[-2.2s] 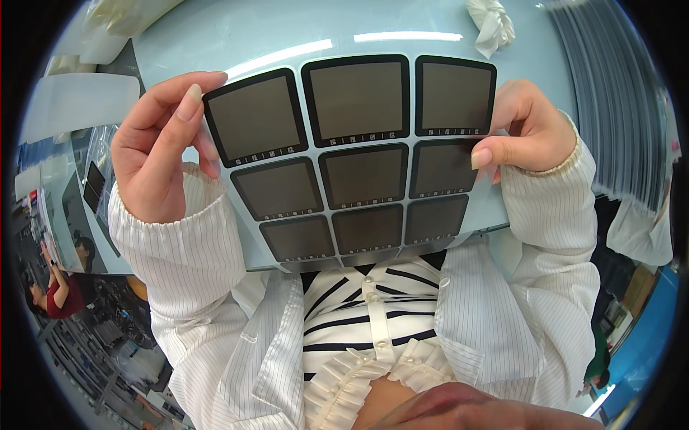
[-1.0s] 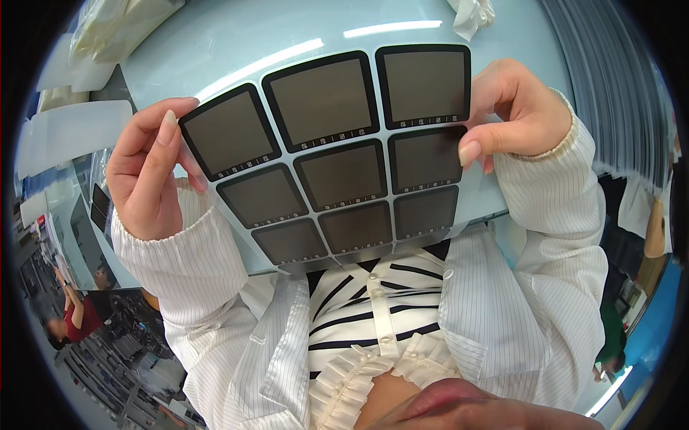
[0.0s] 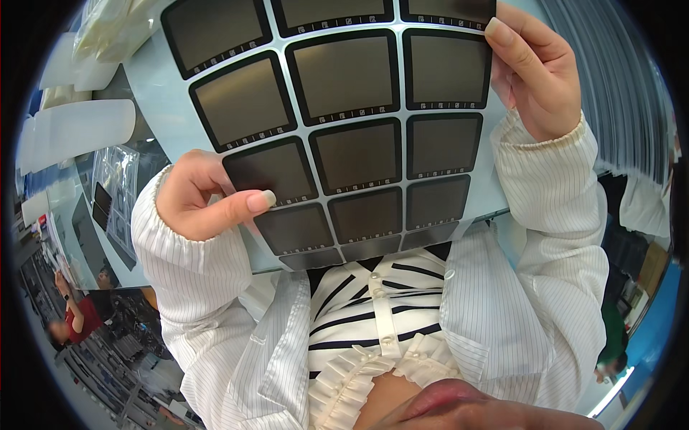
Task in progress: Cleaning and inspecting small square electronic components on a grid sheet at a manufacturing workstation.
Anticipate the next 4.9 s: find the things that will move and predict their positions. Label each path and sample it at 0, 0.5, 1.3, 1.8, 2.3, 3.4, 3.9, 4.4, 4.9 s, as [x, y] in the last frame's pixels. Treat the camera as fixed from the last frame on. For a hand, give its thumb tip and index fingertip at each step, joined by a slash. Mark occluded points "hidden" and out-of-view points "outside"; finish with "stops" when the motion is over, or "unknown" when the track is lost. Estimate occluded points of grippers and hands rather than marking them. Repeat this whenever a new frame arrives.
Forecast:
clear sheet of black square panels: [355, 145] [366, 146] [372, 149] [376, 145] [391, 138] [313, 113] [316, 110] [343, 85] [369, 74]
left hand: [261, 207]/[258, 213] [266, 202]/[258, 212] [281, 207]/[269, 218] [287, 211]/[264, 219] [291, 221]/[264, 221] [251, 228]/[252, 227] [227, 230]/[233, 227] [212, 221]/[231, 204] [204, 198]/[208, 200]
right hand: [491, 24]/[464, 15] [534, 57]/[507, 23] [515, 31]/[493, 3] [511, 35]/[483, 7] [523, 33]/[500, 5] outside outside unknown

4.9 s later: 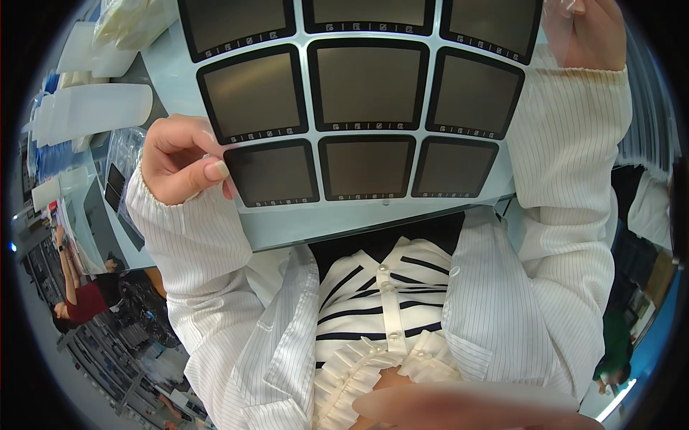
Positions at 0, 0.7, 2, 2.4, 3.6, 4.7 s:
clear sheet of black square panels: [369, 43] [377, 48] [358, 42] [357, 52] [379, 76] [372, 71]
left hand: [215, 169]/[219, 171] [205, 165]/[232, 123] [188, 132]/[209, 78] [198, 118]/[218, 51] [239, 120]/[277, 109] [253, 169]/[283, 101]

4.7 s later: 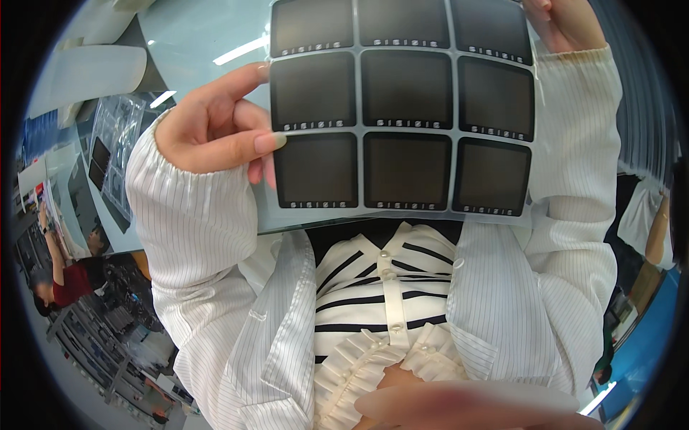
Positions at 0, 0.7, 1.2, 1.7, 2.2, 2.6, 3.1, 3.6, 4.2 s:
clear sheet of black square panels: [404, 48] [398, 67] [409, 95] [389, 89] [385, 73] [377, 70] [577, 68] hidden hidden
left hand: [259, 143]/[298, 70] [267, 110]/[287, 78] [283, 150]/[278, 65] [288, 140]/[281, 61] [300, 112]/[284, 45] [265, 36]/[253, 13] [260, 33]/[264, 19] [262, 36]/[270, 25] [260, 41]/[272, 29]
right hand: outside outside outside [478, 10]/outside [513, 213]/[471, 68] [443, 197]/[477, 124] unknown

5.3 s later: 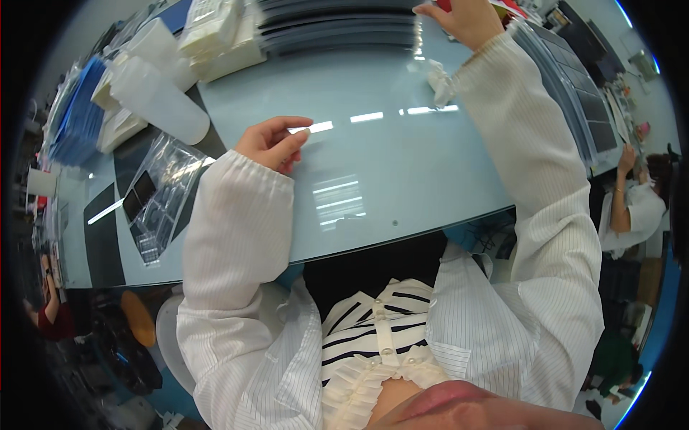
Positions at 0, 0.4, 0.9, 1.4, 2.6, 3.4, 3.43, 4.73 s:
clear sheet of black square panels: hidden hidden [338, 60] [358, 166] [384, 184] [379, 188] [377, 189] [390, 204]
single black square panel: hidden hidden hidden [277, 94] [312, 145] [314, 144] [312, 146] [332, 177]
left hand: [306, 133]/[310, 126] [317, 138]/[319, 130] [222, 79]/[286, 70] [306, 136]/[306, 117] [276, 119]/[284, 128] [261, 117]/[278, 120] [260, 118]/[278, 120] [304, 134]/[307, 158]
right hand: outside outside [386, 125]/[364, 114] [425, 166]/[421, 127] [460, 174]/[470, 181] [465, 146]/[468, 154] [464, 145]/[468, 154] [469, 180]/[479, 183]

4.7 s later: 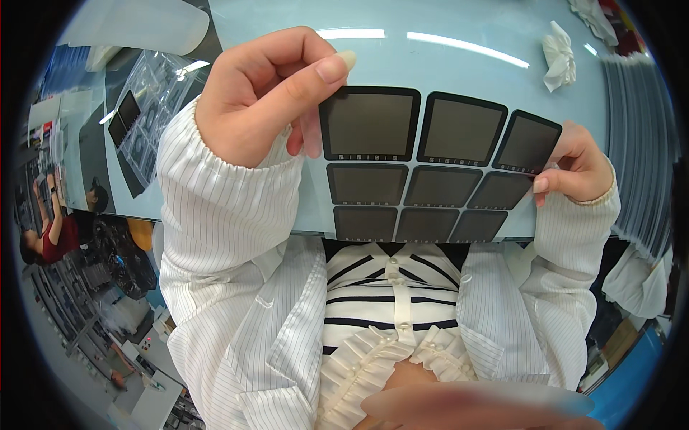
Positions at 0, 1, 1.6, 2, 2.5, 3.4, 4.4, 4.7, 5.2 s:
clear sheet of black square panels: [439, 188] [448, 211] [438, 200] [437, 200] [439, 159] [416, 164] [430, 156] stops
single black square panel: [369, 124] [392, 107] [401, 121] [397, 128] [382, 47] [276, 13] [240, 33] [223, 24] [224, 34]
left hand: [341, 62]/[338, 93] [335, 37]/[358, 126] [352, 65]/[318, 103] [338, 65]/[313, 107] [386, 39]/outside [317, 2]/outside [278, 23]/outside [281, 15]/outside [283, 21]/outside
right hand: [534, 185]/[540, 188] [521, 125]/[528, 145] [530, 122]/[533, 140] [534, 128]/[531, 141] [541, 115]/[526, 120] [535, 141]/[519, 147] [563, 127]/[549, 133] [563, 126]/[552, 125] [552, 124]/[545, 104]

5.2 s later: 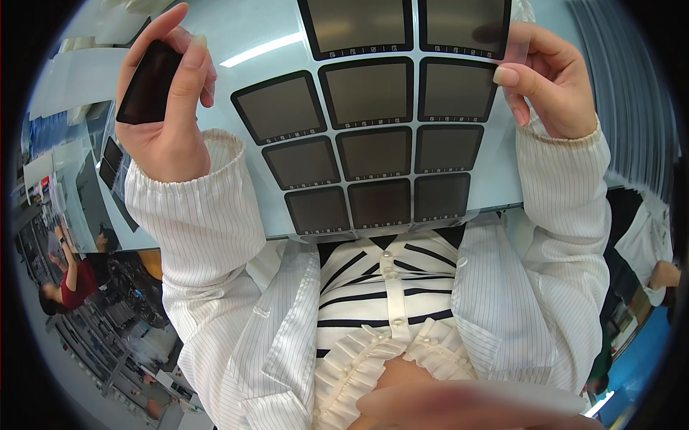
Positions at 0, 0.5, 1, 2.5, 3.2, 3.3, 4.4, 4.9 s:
clear sheet of black square panels: [374, 138] [386, 137] [404, 114] [422, 110] [415, 109] [414, 109] [420, 107] [418, 91]
single black square panel: [154, 85] [160, 77] [243, 112] [244, 142] [242, 147] [242, 147] [247, 144] [243, 151]
left hand: [197, 58]/[182, 17] [158, 52]/[191, 21] [241, 68]/[283, 88] [283, 156]/[268, 158] [280, 164]/[266, 165] [280, 164]/[266, 166] [284, 167]/[280, 160] [280, 170]/[273, 168]
right hand: [502, 71]/[492, 53] [512, 51]/[491, 32] [545, 19]/[525, 8] [598, 45]/[607, 42] [568, 16]/outside [567, 16]/outside [601, 29]/[614, 39] [561, 2]/outside

